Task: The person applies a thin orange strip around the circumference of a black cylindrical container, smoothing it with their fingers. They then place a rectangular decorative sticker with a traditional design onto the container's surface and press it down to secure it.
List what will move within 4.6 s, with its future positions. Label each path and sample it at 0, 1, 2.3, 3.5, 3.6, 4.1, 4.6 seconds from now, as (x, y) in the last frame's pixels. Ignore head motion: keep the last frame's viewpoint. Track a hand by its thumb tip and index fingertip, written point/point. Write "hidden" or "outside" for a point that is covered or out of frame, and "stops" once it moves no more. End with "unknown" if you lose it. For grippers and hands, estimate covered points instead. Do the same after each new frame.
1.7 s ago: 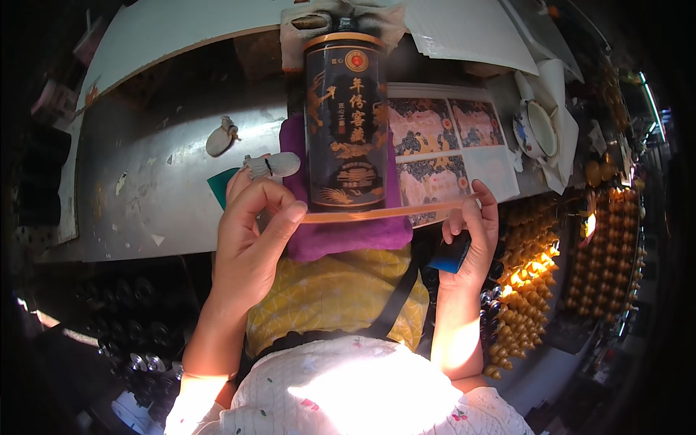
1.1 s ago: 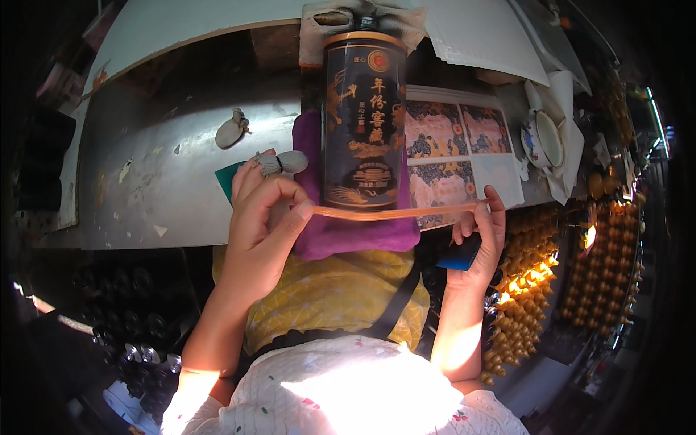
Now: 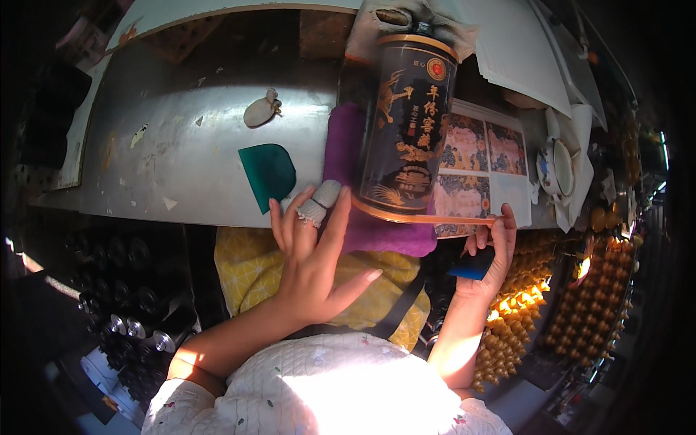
black cylindrical bottle with gold label: (405, 128) (406, 129) (408, 129) (404, 128) (403, 128) (401, 128) (423, 116)
blue plastic scraper: (472, 264) (473, 262) (486, 271) (475, 267) (475, 267) (474, 267) hidden
left hand: (373, 272)/(341, 195) (384, 280)/(349, 198) (382, 281)/(346, 200) (378, 283)/(338, 199) (376, 283)/(337, 200) (388, 286)/(399, 237) (403, 221)/(439, 169)
right hand: (499, 220)/(504, 205) (502, 217)/(506, 202) (521, 229)/(527, 209) (506, 224)/(508, 206) (506, 224)/(508, 206) (505, 222)/(509, 206) (449, 218)/(468, 185)

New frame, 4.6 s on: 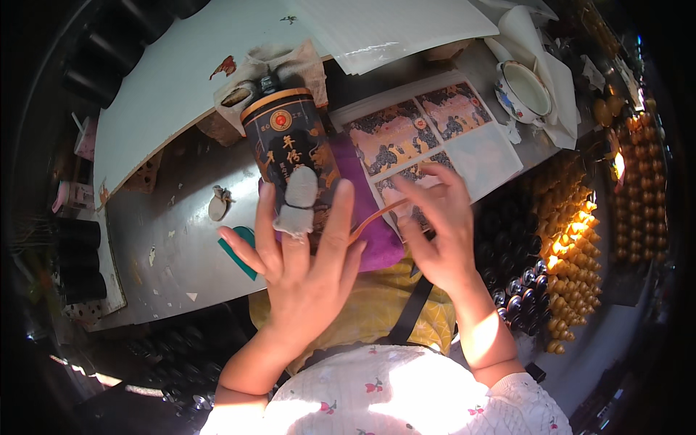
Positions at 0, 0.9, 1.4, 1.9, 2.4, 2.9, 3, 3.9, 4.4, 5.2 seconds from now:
black cylindrical bottle with gold label: (296, 163) (299, 174) (298, 173) (294, 176) (298, 176) (309, 171) (309, 170) (306, 170) (304, 171) (300, 170)
thin orange strip: (363, 225) (334, 250) (343, 248) (335, 251) (329, 253) (338, 255) (343, 255) (350, 249) (349, 246) (358, 241)
left hand: (355, 243)/(343, 192) (327, 271)/(257, 218) (370, 300)/(304, 256) (337, 244)/(285, 178) (322, 259)/(262, 206) (355, 303)/(296, 251) (352, 300)/(291, 250) (361, 298)/(293, 252) (362, 299)/(292, 254) (385, 298)/(335, 246)
right hand: (407, 217)/(402, 180) (378, 236)/(387, 239) (384, 238)/(393, 242) (371, 247)/(385, 241) (368, 247)/(381, 245) (381, 252)/(391, 252) (389, 247)/(399, 251) (400, 236)/(403, 241) (398, 222)/(399, 231) (396, 227)/(393, 237)

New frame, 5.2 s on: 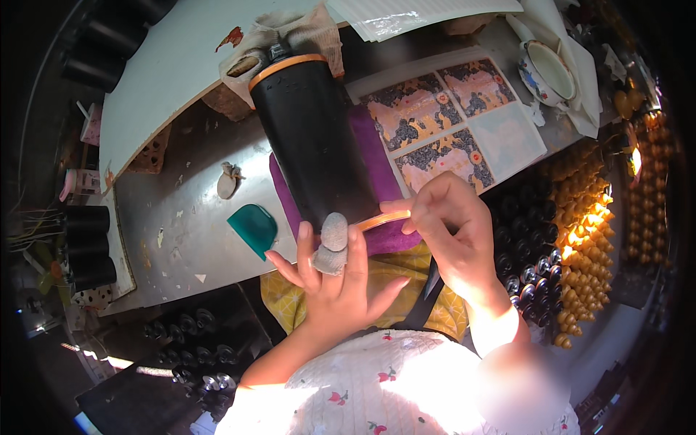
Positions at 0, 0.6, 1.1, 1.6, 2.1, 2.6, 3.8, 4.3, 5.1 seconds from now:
thin orange strip: (375, 221) (360, 230) (359, 233) (353, 231) (339, 236) (328, 240) (335, 236) (330, 238) (343, 238)
blue plastic scraper: hidden hidden (438, 279) (421, 258) hidden hidden hidden hidden hidden
left hand: (402, 283)/(351, 226) (346, 229)/(305, 164) (348, 231)/(306, 166) (347, 227)/(292, 164) (342, 232)/(265, 170) (339, 230)/(261, 171) (332, 230)/(260, 173) (336, 229)/(264, 170) (363, 271)/(314, 231)
right hand: (417, 208)/(414, 218) (411, 211)/(415, 219) (413, 218)/(418, 223) (397, 207)/(405, 208) (382, 231)/(381, 201) (365, 251)/(361, 226) (372, 255)/(381, 205) (362, 233)/(360, 218) (367, 240)/(371, 197)

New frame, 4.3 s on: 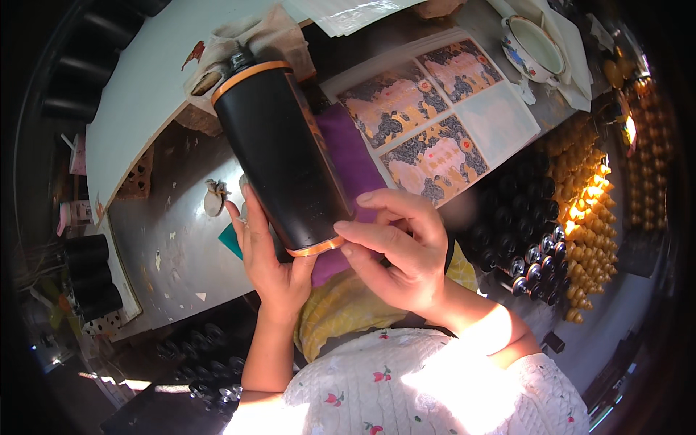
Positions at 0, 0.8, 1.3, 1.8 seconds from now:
black cylindrical bottle with gold label: (282, 158) (304, 150) (304, 149) (298, 150)
thin orange strip: (319, 248) (333, 246) (342, 240) (348, 237)
left hand: (325, 237)/(244, 185) (359, 274)/(303, 242) (365, 271)/(307, 241) (375, 268)/(323, 236)
right hand: (353, 239)/(346, 225) (356, 248)/(354, 204) (367, 227)/(369, 181) (367, 225)/(368, 191)

